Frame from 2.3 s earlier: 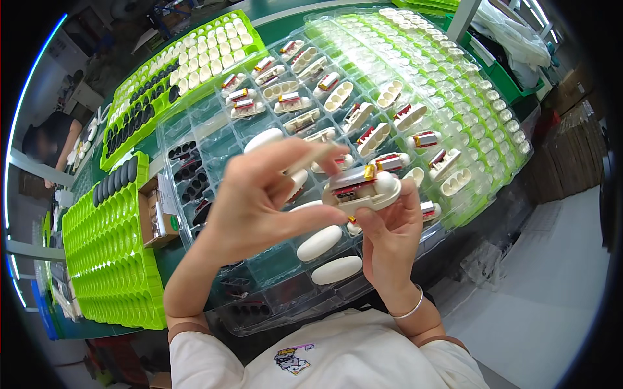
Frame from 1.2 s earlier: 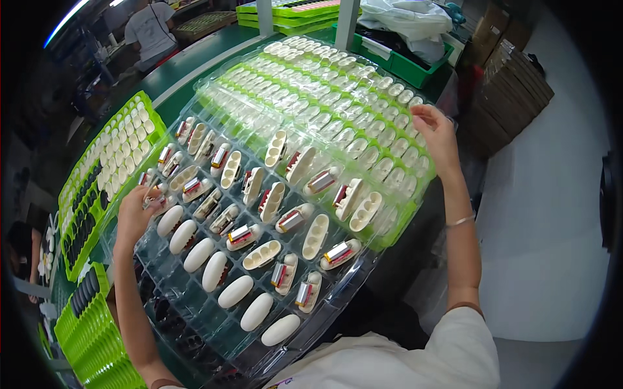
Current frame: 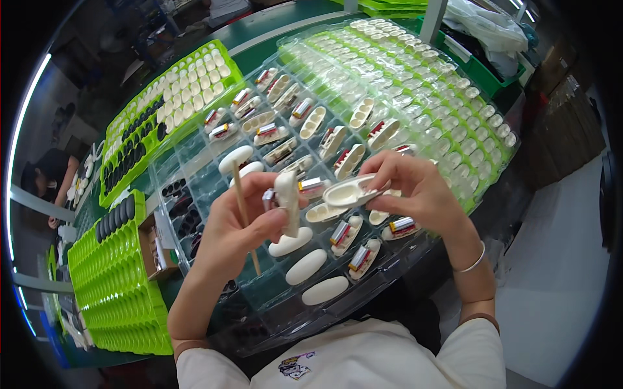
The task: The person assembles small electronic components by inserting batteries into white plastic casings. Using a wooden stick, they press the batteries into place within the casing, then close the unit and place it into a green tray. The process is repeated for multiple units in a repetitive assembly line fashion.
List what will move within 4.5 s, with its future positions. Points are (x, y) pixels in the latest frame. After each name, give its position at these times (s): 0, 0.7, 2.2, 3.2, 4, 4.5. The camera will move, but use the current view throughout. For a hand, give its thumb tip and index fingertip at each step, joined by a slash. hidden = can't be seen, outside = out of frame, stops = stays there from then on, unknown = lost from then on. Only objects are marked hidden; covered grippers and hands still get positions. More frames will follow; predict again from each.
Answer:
wooden stick: (244, 216) (261, 232) (259, 264) (256, 266) (254, 274) (252, 274)
white casing insert with battery: (283, 202) (293, 232) (313, 235) (314, 241) (319, 258) (319, 258)
white oval lid: (352, 191) (340, 214) (348, 230) (342, 239) (344, 252) (345, 254)
left hand: (282, 208)/(283, 180) (300, 244)/(292, 208) (298, 253)/(309, 254) (304, 257)/(303, 268) (307, 273)/(308, 282) (310, 277)/(307, 279)
right hand: (378, 195)/(381, 180) (334, 234)/(340, 185) (343, 248)/(347, 191) (331, 265)/(337, 206) (342, 268)/(333, 211) (340, 272)/(337, 218)

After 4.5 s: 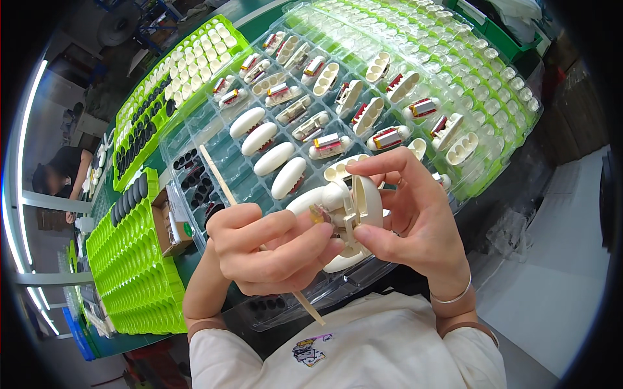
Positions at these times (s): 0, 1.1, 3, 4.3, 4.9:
wooden stick: (262, 235) (261, 234) (232, 171) (287, 221) (150, 259)
white casing insert with battery: (337, 214) (337, 217) (314, 158) (365, 167) (386, 164)
white oval lid: (367, 209) (361, 214) (320, 180) (377, 174) (398, 167)
left hand: (328, 239)/(323, 239) (318, 236)/(329, 240) (299, 208)/(307, 148) (346, 220)/(342, 171) (166, 210)/(163, 211)
right hand: (361, 230)/(356, 166) (357, 236)/(346, 165) (341, 204)/(359, 163) (405, 142)/(376, 128) (413, 138)/(385, 126)

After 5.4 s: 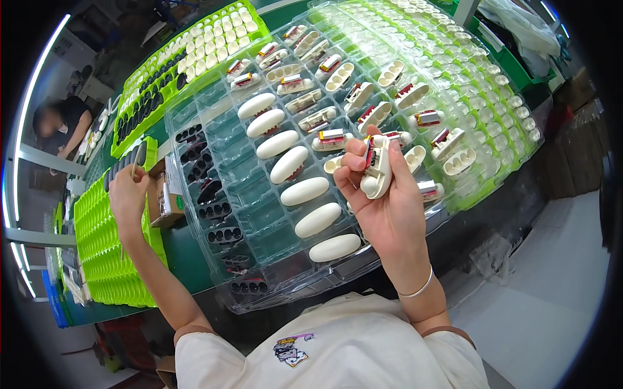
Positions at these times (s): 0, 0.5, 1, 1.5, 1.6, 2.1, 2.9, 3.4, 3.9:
wooden stick: (134, 165) (318, 172) (331, 171) (335, 197) (332, 202) (338, 153) (372, 211) (369, 210) (369, 207)
white casing insert with battery: (373, 165) (366, 165) (371, 163) (362, 168) (360, 169) (384, 158) (413, 167) (401, 169) (395, 171)
white oval lid: (383, 172) (374, 177) (375, 176) (372, 175) (371, 177) (392, 167) (420, 182) (409, 185) (403, 184)
left hand: (144, 177)/(140, 176) (344, 190)/(333, 184) (346, 184)/(337, 181) (367, 203)/(342, 184) (368, 205)/(340, 183) (345, 181)/(332, 164) (355, 224)/(359, 213) (356, 223)/(367, 203) (360, 221)/(367, 199)
right hand: (397, 142)/(373, 129) (399, 153)/(384, 132) (396, 158)/(383, 134) (395, 155)/(364, 136) (392, 154)/(362, 134) (413, 140)/(392, 118) (461, 162)/(442, 117) (449, 167)/(427, 132) (439, 160)/(417, 131)

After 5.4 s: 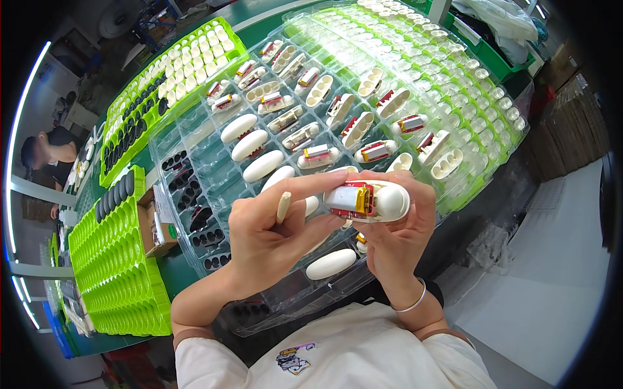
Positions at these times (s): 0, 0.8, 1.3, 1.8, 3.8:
wooden stick: (283, 207) (279, 212) (270, 213) (266, 225) hidden
white casing insert with battery: (362, 200) (349, 203) (362, 170) (374, 171) hidden
white oval lid: (377, 201) (380, 202) (369, 188) (381, 187) (226, 112)
left hand: (335, 221)/(334, 174) (332, 217)/(325, 171) (307, 197)/(309, 190) (310, 212)/(315, 201) (217, 120)/(217, 108)
right hand: (346, 226)/(389, 179) (348, 223)/(393, 184) (390, 175)/(374, 153) (389, 190)/(401, 152) (439, 194)/(453, 166)

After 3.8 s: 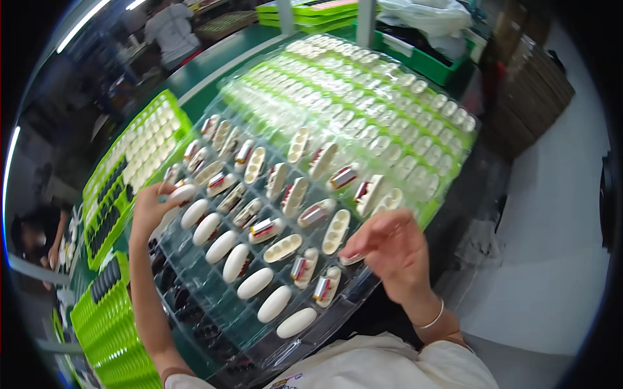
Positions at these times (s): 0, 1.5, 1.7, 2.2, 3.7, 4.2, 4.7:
wooden stick: hidden (208, 308) (225, 311) (199, 295) (206, 287) (208, 287) (206, 280)
white casing insert with battery: hidden (245, 306) (256, 316) (237, 320) (242, 284) (244, 287) (247, 286)
white oval lid: hidden (271, 261) (277, 259) (284, 259) (273, 280) (272, 279) (273, 275)
left hand: (174, 206)/(171, 193) (247, 311)/(246, 284) (261, 319)/(259, 299) (235, 317)/(238, 295) (242, 284)/(241, 275) (247, 285)/(244, 277) (247, 286)/(246, 274)
right hand: (369, 254)/(379, 223) (289, 266)/(285, 249) (283, 277)/(282, 238) (287, 282)/(288, 223) (272, 300)/(270, 246) (270, 296)/(265, 244) (264, 296)/(261, 246)

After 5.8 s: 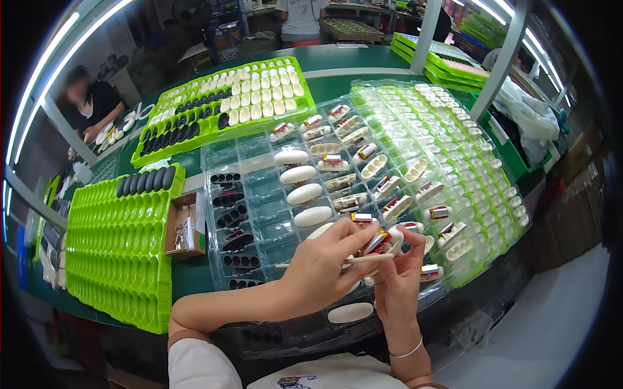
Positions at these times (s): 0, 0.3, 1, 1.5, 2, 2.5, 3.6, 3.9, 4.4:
wooden stick: (336, 262) (331, 267) (333, 251) (336, 253) (338, 266) (335, 285) (333, 280) (335, 278) (385, 294)
white casing insert with battery: (381, 245) (388, 245) (397, 237) (402, 236) (395, 244) (394, 256) (393, 256) (398, 251) (427, 248)
white oval lid: (390, 251) (393, 253) (405, 249) (407, 249) (399, 257) (398, 268) (398, 268) (402, 263) (432, 256)
left hand: (374, 265)/(378, 228) (370, 278)/(381, 235) (377, 264)/(383, 221) (385, 267)/(379, 231) (383, 270)/(378, 247) (377, 285)/(378, 257) (376, 285)/(372, 257) (374, 287)/(379, 256) (378, 304)/(371, 299)
right hand: (380, 258)/(398, 231) (400, 253)/(403, 231) (415, 242)/(404, 221) (423, 248)/(397, 225) (421, 255)/(398, 226) (433, 261)/(407, 228) (425, 265)/(406, 229) (427, 255)/(408, 228) (454, 242)/(437, 221)

